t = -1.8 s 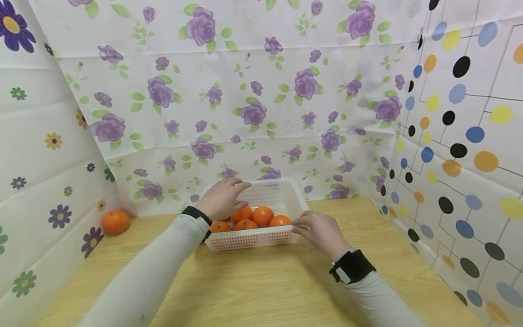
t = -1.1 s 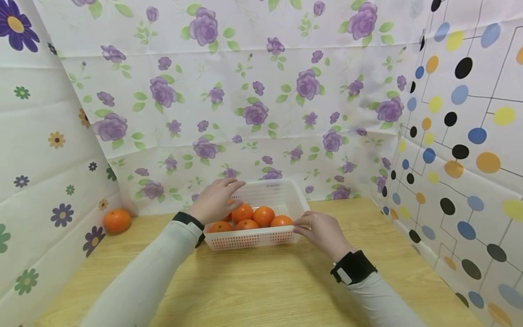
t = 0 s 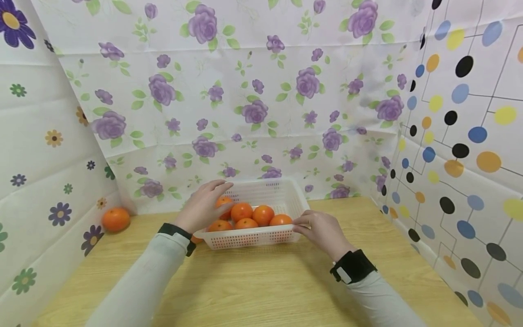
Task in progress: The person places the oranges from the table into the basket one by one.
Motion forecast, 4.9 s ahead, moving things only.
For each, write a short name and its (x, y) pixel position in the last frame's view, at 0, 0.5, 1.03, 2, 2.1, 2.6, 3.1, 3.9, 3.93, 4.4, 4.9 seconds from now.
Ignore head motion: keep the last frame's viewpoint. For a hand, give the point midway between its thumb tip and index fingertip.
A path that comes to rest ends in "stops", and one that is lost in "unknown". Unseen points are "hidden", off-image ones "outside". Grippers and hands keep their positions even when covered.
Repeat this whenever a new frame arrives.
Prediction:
left hand: (230, 194) (224, 193) (219, 197) (208, 201) (207, 201) (198, 201) (194, 202) (190, 206) (190, 207) (191, 212) (196, 217)

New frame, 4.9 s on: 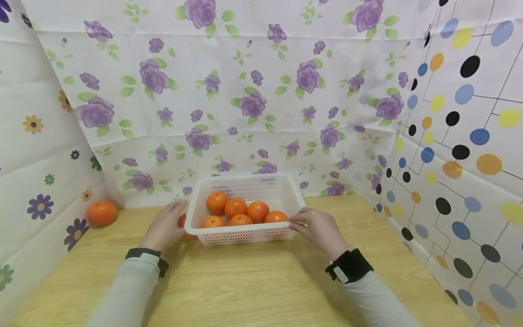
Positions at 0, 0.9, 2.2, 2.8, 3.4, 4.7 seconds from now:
left hand: (189, 213) (197, 216) (197, 220) (197, 219) (196, 219) (188, 214)

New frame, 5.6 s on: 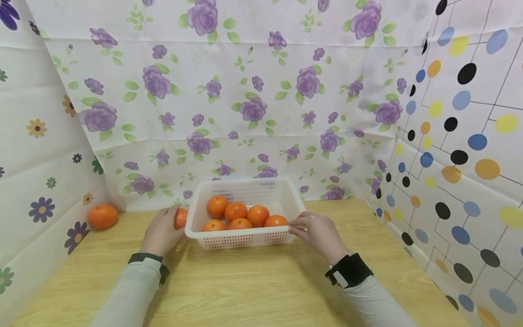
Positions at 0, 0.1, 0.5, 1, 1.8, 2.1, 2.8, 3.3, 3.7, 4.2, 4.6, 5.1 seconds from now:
orange: (180, 218) (180, 218) (177, 216) (175, 213) (175, 205) (181, 201) (194, 200) (210, 203) (225, 204) (238, 206) (242, 204) (252, 203)
left hand: (182, 215) (183, 214) (178, 211) (175, 209) (176, 200) (182, 196) (195, 195) (211, 199) (226, 200) (238, 201) (243, 200) (252, 198)

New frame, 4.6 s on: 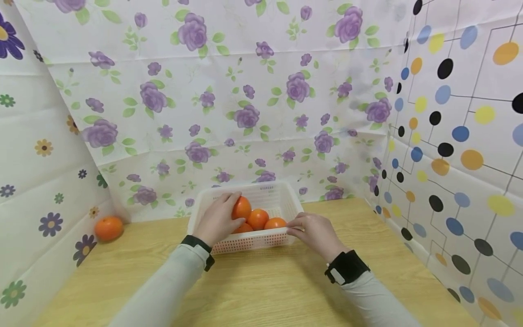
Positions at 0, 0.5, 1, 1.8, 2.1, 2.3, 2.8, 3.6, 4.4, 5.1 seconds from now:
orange: (240, 208) (250, 207) (257, 205) (271, 204) (278, 204) (279, 204) (281, 204) (283, 205) (285, 207) (280, 212)
left hand: (241, 204) (249, 202) (258, 201) (271, 199) (277, 200) (279, 200) (279, 200) (281, 203) (283, 202) (281, 209)

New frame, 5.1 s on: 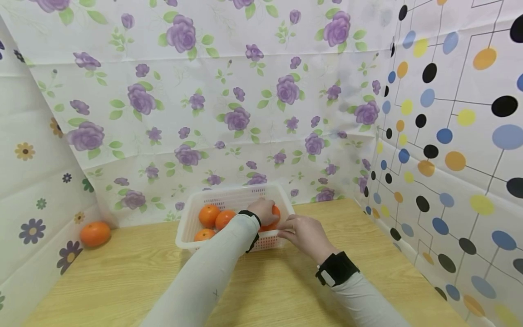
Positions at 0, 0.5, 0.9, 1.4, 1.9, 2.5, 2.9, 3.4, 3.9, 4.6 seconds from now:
orange: (272, 214) (271, 214) (265, 212) (257, 209) stops
left hand: (272, 211) (272, 207) (270, 203) (266, 199) (257, 198) (248, 199) (240, 200) (229, 203) (218, 206) (201, 207)

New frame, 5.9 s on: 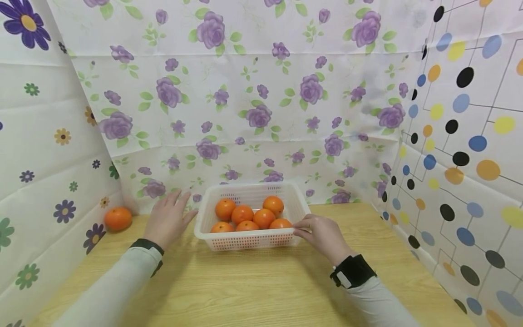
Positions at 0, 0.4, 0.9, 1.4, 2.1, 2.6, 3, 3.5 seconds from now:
left hand: (192, 201) (184, 201) (174, 202) (165, 201) (153, 200) (147, 198) (140, 200) (136, 201)

